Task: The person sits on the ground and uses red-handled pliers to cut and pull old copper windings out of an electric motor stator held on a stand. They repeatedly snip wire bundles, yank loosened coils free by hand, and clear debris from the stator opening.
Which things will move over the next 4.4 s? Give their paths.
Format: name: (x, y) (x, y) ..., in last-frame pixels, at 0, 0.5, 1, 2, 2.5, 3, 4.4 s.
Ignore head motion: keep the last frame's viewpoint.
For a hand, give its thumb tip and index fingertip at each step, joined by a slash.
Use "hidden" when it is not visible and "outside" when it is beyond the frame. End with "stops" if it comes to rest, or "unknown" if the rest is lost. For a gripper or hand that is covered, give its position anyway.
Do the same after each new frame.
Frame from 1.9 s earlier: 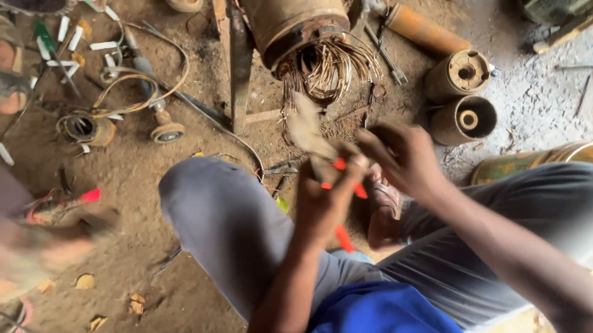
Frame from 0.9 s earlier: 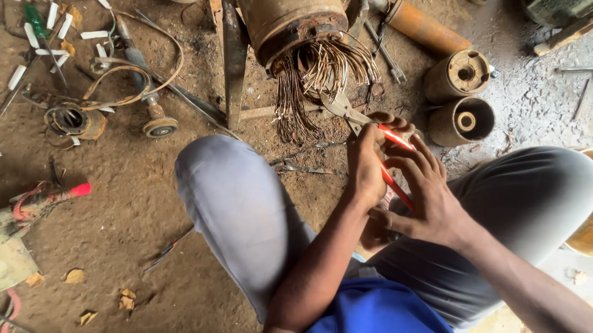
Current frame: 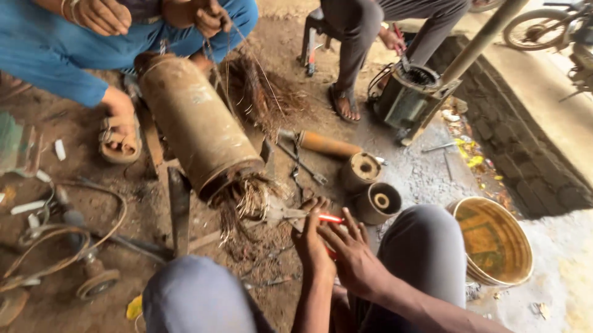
red-handled metal snips: (304, 222) (301, 222) (302, 221) (301, 215) (298, 217) (296, 220) (180, 313)
left hand: (315, 211)/(319, 201) (306, 212)/(311, 198) (314, 208)/(316, 213) (318, 190)/(322, 205) (312, 189)/(312, 207) (312, 199)/(307, 207) (203, 302)/(207, 298)
right hand: (336, 255)/(321, 228) (331, 259)/(312, 230) (329, 259)/(325, 224) (344, 247)/(337, 210) (335, 244)/(333, 207) (335, 256)/(328, 216) (255, 257)/(254, 231)

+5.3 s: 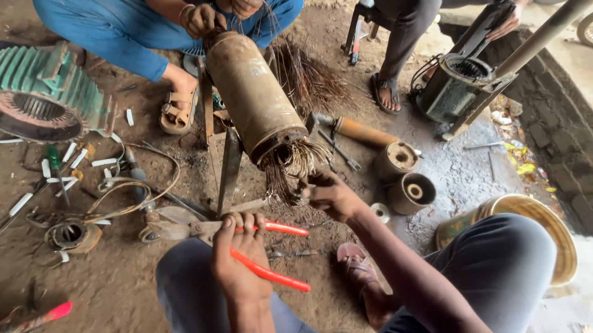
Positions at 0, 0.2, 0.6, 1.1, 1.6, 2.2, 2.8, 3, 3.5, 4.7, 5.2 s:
red-handled metal snips: (222, 233) (218, 232) (231, 233) (220, 241) (297, 239) (339, 218) (325, 198) (322, 211) (321, 199) (321, 193) (318, 188)
left hand: (225, 223)/(235, 227) (224, 214)/(233, 220) (239, 221)/(246, 228) (222, 227)/(233, 235) (320, 226)/(313, 232) (357, 211)/(360, 220) (333, 190)/(341, 182) (329, 191)/(338, 200) (349, 194)/(343, 196) (341, 175)/(340, 188) (333, 168)/(330, 180)
right hand: (307, 198)/(305, 183) (302, 189)/(312, 182) (312, 176)/(329, 156) (288, 208)/(289, 175) (326, 259)/(324, 221) (360, 282)/(373, 216) (344, 253)/(345, 197) (336, 257)/(336, 209) (345, 265)/(369, 200) (347, 228)/(352, 199) (344, 223)/(349, 184)

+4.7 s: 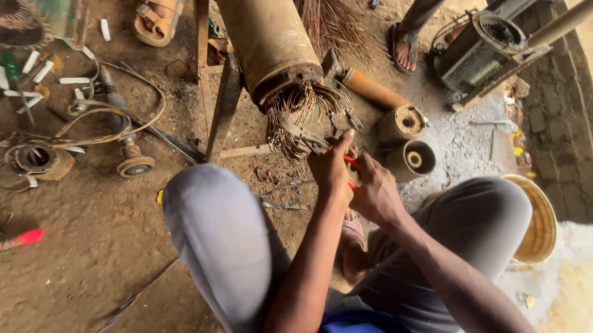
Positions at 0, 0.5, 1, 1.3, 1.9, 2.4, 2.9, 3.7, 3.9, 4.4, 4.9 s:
red-handled metal snips: (324, 150) (322, 144) (328, 150) (327, 147) (355, 185) (270, 211) (201, 203) (190, 189) (192, 204) (206, 199) (208, 201)
left hand: (350, 134)/(347, 147) (343, 124)/(338, 138) (348, 128)/(345, 135) (345, 126)/(344, 135) (369, 176)/(373, 190) (303, 217)/(309, 210) (222, 195)/(225, 190) (202, 179)/(209, 176) (202, 192)/(211, 191) (205, 192)/(218, 191) (218, 193)/(225, 195)
right hand: (346, 191)/(356, 161) (344, 185)/(357, 144) (348, 190)/(356, 150) (349, 187)/(360, 154) (511, 94)/(511, 73) (302, 172)/(289, 136) (297, 182)/(286, 150) (309, 133)/(302, 112) (321, 146)/(309, 130) (475, 9)/outside (292, 68)/(290, 83)

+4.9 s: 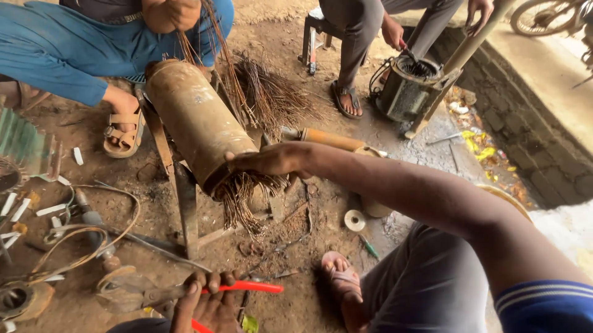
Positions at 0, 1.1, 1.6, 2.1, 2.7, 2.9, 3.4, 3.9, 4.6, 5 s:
red-handled metal snips: (185, 296) (206, 283) (201, 282) (208, 287) (214, 276) (208, 281) (210, 285) stops
left hand: (193, 284)/(202, 284) (212, 278)/(220, 274) (201, 281)/(213, 271) (208, 280)/(220, 272) (213, 266)/(227, 263) (205, 270)/(217, 267) (203, 269)/(218, 270) (208, 266)/(221, 268) stops
right hand: (231, 155)/(239, 163) (247, 161)/(237, 177) (276, 164)/(273, 174) (273, 195)/(256, 171) (255, 172)/(254, 186) (253, 171)/(251, 187) (255, 170)/(255, 192) stops

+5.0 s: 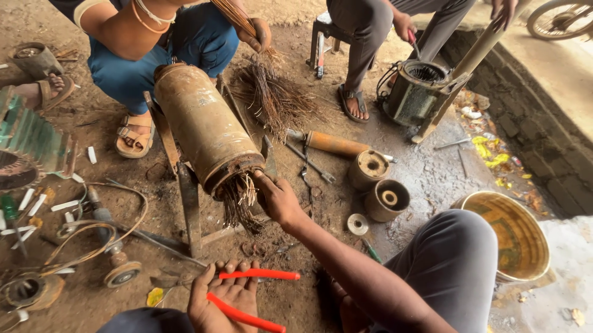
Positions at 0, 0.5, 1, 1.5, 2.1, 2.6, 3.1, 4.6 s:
red-handled metal snips: (211, 280) (215, 281) (212, 278) (198, 273) (197, 286) (209, 269) (209, 275) (228, 266)
left hand: (208, 264)/(219, 268) (211, 266)/(224, 268) (207, 264)/(221, 265) (198, 254)/(209, 256) (193, 267)/(206, 268) (201, 248)/(213, 246) (206, 259)/(220, 258) (228, 252)/(238, 251)
right hand: (259, 173)/(257, 194) (262, 168)/(268, 189) (258, 171)/(262, 174) (248, 156)/(260, 180) (253, 162)/(261, 190) (218, 184)/(225, 181) (239, 192)/(240, 173) (259, 181)/(265, 184)

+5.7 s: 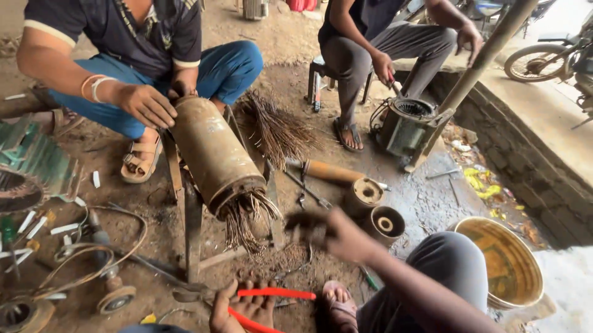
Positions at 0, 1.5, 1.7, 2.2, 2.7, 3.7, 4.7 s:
red-handled metal snips: (230, 298) (270, 288) (278, 287) (276, 287) (276, 288) (273, 291) (267, 301)
left hand: (231, 287)/(238, 286) (277, 278)/(272, 261) (297, 288)/(283, 260) (285, 286)/(277, 276) (284, 285)/(274, 277) (275, 289)/(268, 283) (261, 286)/(239, 270)
right hand: (299, 241)/(285, 218) (292, 318)/(291, 314) (291, 310)/(288, 310) (290, 293)/(288, 299) (287, 297)/(284, 301) (290, 312)/(285, 313) (283, 332)/(274, 309)

